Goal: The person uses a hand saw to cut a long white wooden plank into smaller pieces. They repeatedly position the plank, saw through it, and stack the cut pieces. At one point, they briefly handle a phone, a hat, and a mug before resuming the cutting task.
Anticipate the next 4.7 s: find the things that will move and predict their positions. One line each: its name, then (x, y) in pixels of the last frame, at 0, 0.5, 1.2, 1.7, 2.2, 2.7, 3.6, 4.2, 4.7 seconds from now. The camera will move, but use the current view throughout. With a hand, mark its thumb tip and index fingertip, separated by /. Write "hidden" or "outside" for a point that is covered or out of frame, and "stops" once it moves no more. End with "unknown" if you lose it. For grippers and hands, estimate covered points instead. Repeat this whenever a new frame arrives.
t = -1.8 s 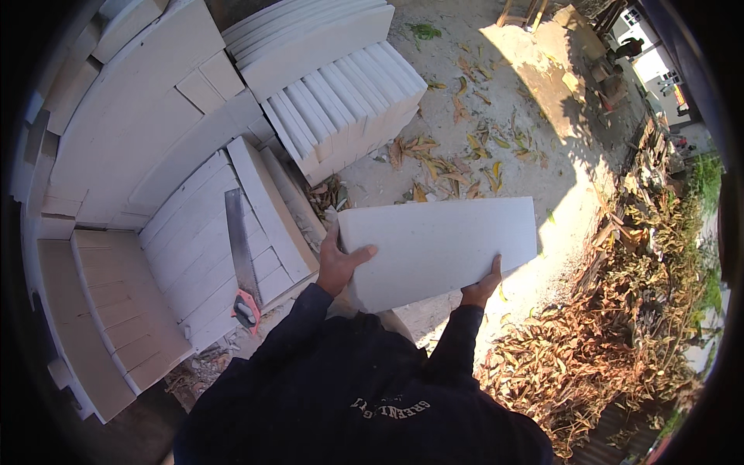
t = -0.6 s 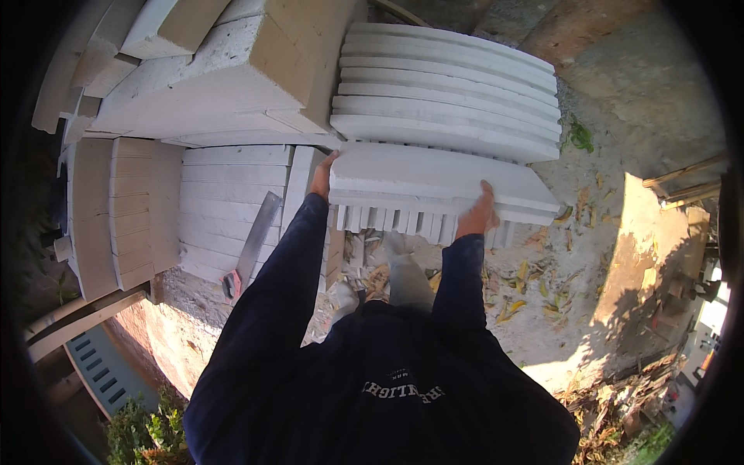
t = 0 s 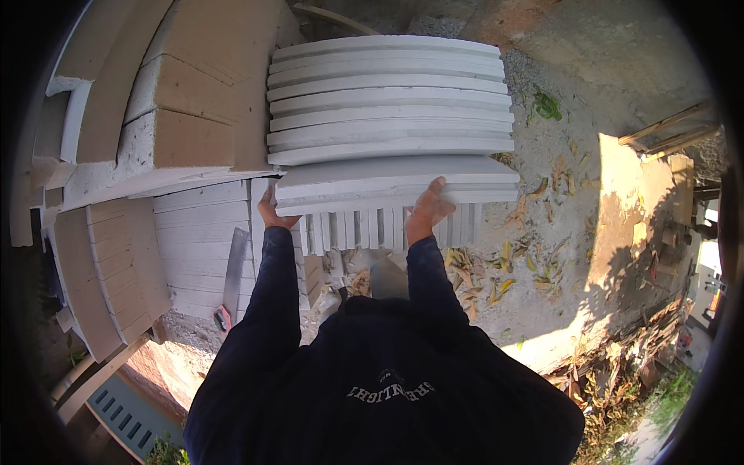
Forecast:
thin white cut slab: (395, 186) (394, 173) (388, 171) (378, 175) stops
left hand: (273, 189)/(285, 181) (285, 180)/(288, 175) (286, 180)/(293, 174) (284, 254)/(291, 247) (287, 347)/(297, 353) (304, 402)/(311, 402) (167, 361)/(164, 359) (117, 347)/(102, 345) (101, 349)/(98, 343)
right hand: (435, 179)/(446, 196) (464, 163)/(470, 172) (473, 159)/(473, 156) (460, 182)/(468, 192) (320, 253)/(327, 249) (266, 319)/(271, 307) (197, 296)/(202, 292) (204, 302)/(211, 299) (195, 318)/(200, 310)

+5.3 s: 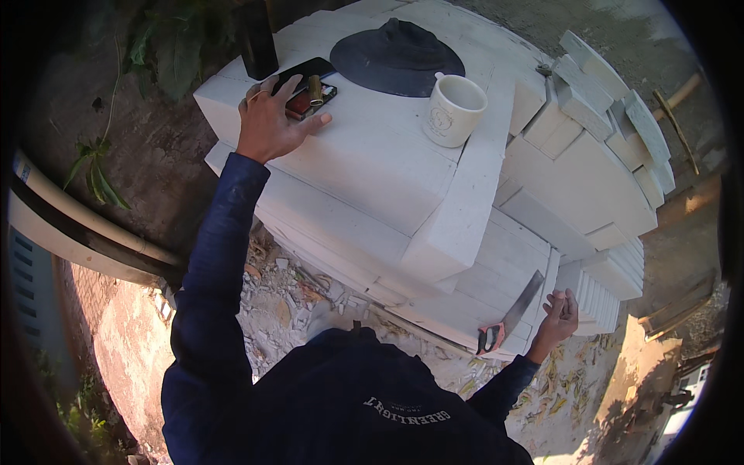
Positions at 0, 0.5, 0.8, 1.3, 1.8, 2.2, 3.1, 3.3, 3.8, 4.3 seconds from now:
black phone with blue edge: (302, 74) (302, 74) (297, 74) (296, 79) (298, 83) (299, 84) (305, 76) (299, 80) (282, 92) (282, 84)
red cigarette pack with gold lighter: (310, 99) (310, 99) (310, 99) (310, 99) (313, 110) (327, 108) (317, 155) (325, 147) (441, 103) (596, 206)
left hand: (323, 121)/(294, 80) (321, 133)/(309, 76) (296, 101)/(284, 74) (284, 103)/(273, 77) (287, 105)/(280, 74) (287, 107)/(278, 75) (295, 95)/(288, 73) (288, 97)/(281, 77) (265, 113)/(272, 68) (263, 107)/(263, 66)
right hand: (560, 294)/(565, 289) (535, 291)/(548, 284) (497, 270)/(522, 257) (295, 129)/(312, 83) (297, 127)/(318, 97) (305, 123)/(336, 94) (292, 174)/(338, 134) (296, 169)/(346, 127) (400, 128)/(465, 66) (580, 211)/(609, 193)

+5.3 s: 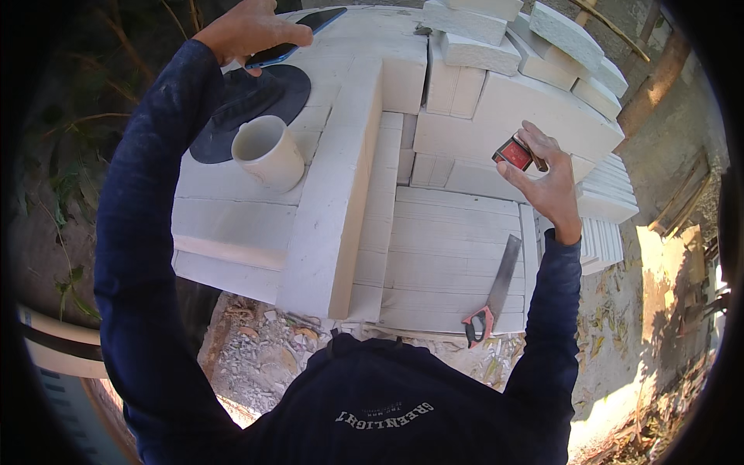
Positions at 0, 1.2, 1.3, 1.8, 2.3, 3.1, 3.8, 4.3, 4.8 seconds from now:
black phone with blue edge: (298, 36) (361, 31) (365, 33) (366, 38) (357, 44) stops
red cigarette pack with gold lighter: (517, 153) (383, 46) (386, 47) (385, 47) (391, 45) stops
white mug: (269, 152) (269, 152) (269, 152) (269, 152) (269, 152) (265, 155) outside outside outside
left hand: (300, 37)/(269, 4) (363, 43)/(336, 30) (366, 45)/(338, 30) (368, 51)/(336, 33) (350, 6)/outside (151, 203)/(144, 190) (175, 406)/(176, 405) (124, 295)/(113, 287) (151, 270)/(139, 266)
right hand: (502, 166)/(521, 134) (378, 49)/(390, 41) (381, 50)/(391, 40) (378, 51)/(390, 29) (383, 34)/(399, 18) (263, 187)/(254, 105) outside outside outside

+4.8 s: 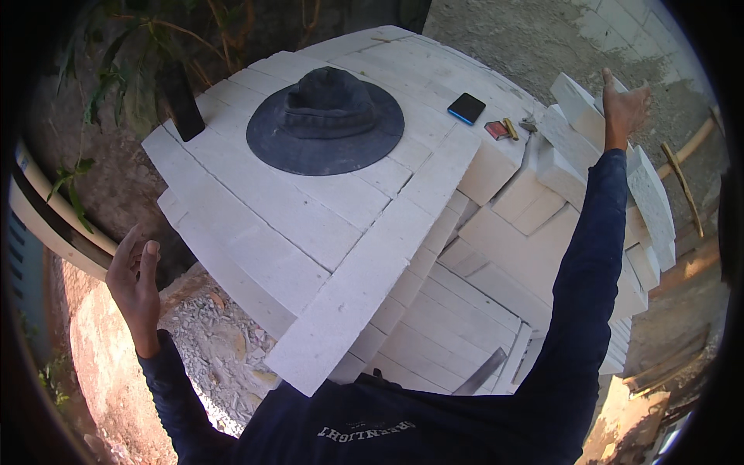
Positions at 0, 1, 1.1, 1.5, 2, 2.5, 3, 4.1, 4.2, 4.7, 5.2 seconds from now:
dark brimmed hat: (325, 120) (418, 19) (448, 31) (465, 85) (468, 96) stops
tall black bottle: (181, 103) (181, 103) (181, 103) (181, 103) (181, 103) (180, 108) (324, 48) (415, 80) (412, 64) stops
left hand: (150, 239)/(140, 224) (130, 310)/(128, 304) (132, 315)/(129, 310) (122, 300)/(120, 296) (165, 135)/(123, 131) (189, 87)/(156, 97) (342, 29)/(330, 20) (416, 84)/(392, 62) (397, 121)/(372, 94) (339, 412)/(252, 332) (333, 371)/(268, 314)
right hand: (598, 68)/(636, 79) (453, 29)/(459, 34) (476, 39)/(481, 44) (482, 85)/(488, 86) (491, 92)/(500, 75) (525, 205)/(537, 184) (516, 259)/(527, 243) (489, 297)/(501, 282) (480, 301)/(493, 284) (419, 310)/(461, 271) (326, 274)/(416, 250)

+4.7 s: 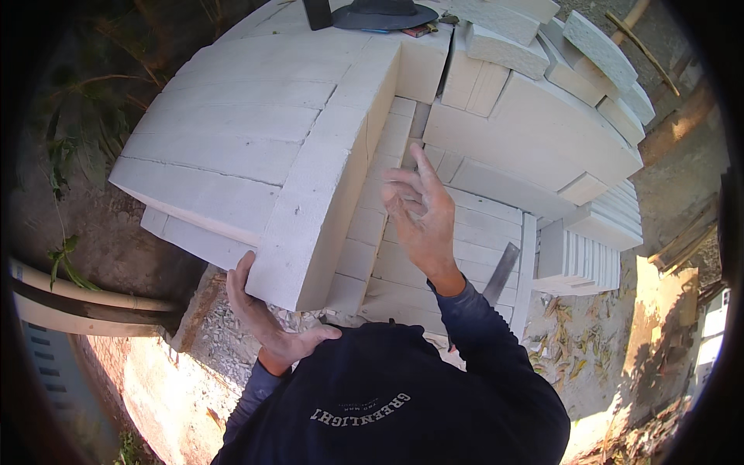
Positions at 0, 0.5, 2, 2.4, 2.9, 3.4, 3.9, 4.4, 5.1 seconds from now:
larger broken white block: (312, 221) (320, 211) (428, 247) (586, 194) (641, 66) (608, 39) (607, 29) stops
smaller broken white block: (365, 93) (365, 93) (365, 93) (365, 93) (365, 93) (365, 93) (365, 93) (361, 112) (375, 103)
left hand: (341, 330)/(231, 267) (333, 295)/(251, 256) (388, 326)/(391, 298) (372, 280)/(358, 240) (363, 279)/(344, 251) (362, 284)/(341, 258) (369, 282)/(350, 258) (368, 278)/(353, 262) (373, 278)/(359, 263)
right hand: (381, 193)/(415, 149) (284, 191)/(365, 145) (456, 264)/(536, 236) (632, 233)/(636, 229) (677, 95)/(678, 101) (651, 59)/(647, 63) (654, 42)/(667, 60) (353, 51)/(407, 54) (373, 66)/(420, 59)

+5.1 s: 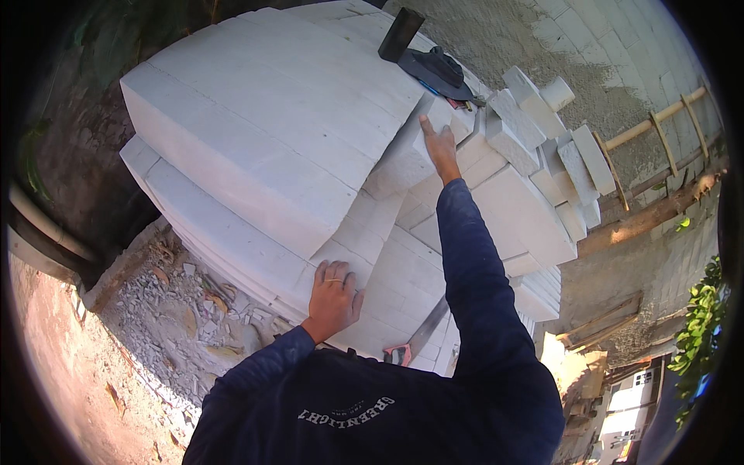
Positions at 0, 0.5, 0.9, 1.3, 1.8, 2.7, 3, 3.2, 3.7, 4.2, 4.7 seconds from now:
smaller broken white block: (409, 149) (409, 151) (463, 187) (576, 223) (627, 185) (609, 148) (608, 154) (608, 154) (608, 154) hidden hidden
long white block: (221, 169) (221, 169) (221, 169) (221, 169) (221, 169) (221, 169) (221, 169) (221, 169) (230, 164) (231, 167) (226, 195)
left hand: (361, 293)/(354, 278) (359, 293)/(352, 277) (353, 290)/(346, 275) (347, 290)/(343, 275) (345, 290)/(340, 276) (350, 294)/(345, 279) (357, 294)/(350, 277) (354, 300)/(345, 277) (114, 92)/(120, 94) (100, 92)/(114, 105) (73, 149)/(78, 154)
right hand: (419, 117)/(448, 126) (415, 125)/(433, 131) (480, 192)/(488, 184) (580, 244)/(585, 240) (645, 204)/(642, 202) (635, 168)/(628, 176) (573, 207)/(567, 210) (457, 242)/(453, 244) (349, 236)/(373, 216) (315, 217)/(355, 211) (349, 216)/(357, 201)

